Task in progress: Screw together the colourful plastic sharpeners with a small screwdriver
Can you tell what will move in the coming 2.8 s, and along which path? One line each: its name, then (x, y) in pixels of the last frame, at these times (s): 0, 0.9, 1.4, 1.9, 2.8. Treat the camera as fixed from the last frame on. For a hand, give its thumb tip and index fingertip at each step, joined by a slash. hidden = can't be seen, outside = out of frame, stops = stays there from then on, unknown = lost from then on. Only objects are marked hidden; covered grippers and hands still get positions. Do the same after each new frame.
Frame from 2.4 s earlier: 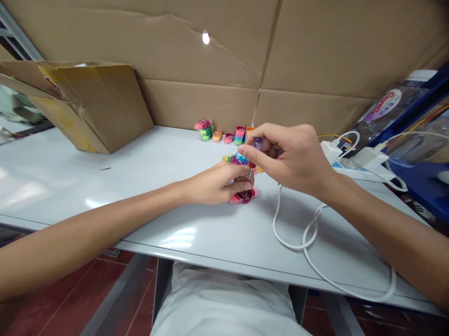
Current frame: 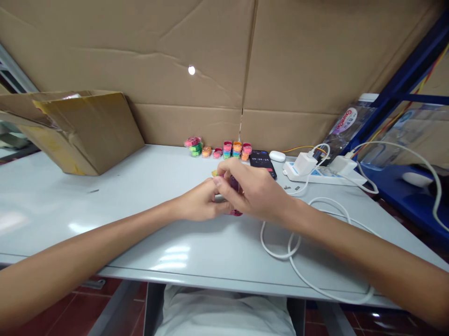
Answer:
small purple-handled screwdriver: (234, 184) (235, 172) (236, 170) (238, 171) (242, 173)
right hand: (219, 180)/(220, 183) (229, 174)/(221, 168) (230, 174)/(226, 169) (233, 174)/(229, 171) (235, 177)/(233, 174)

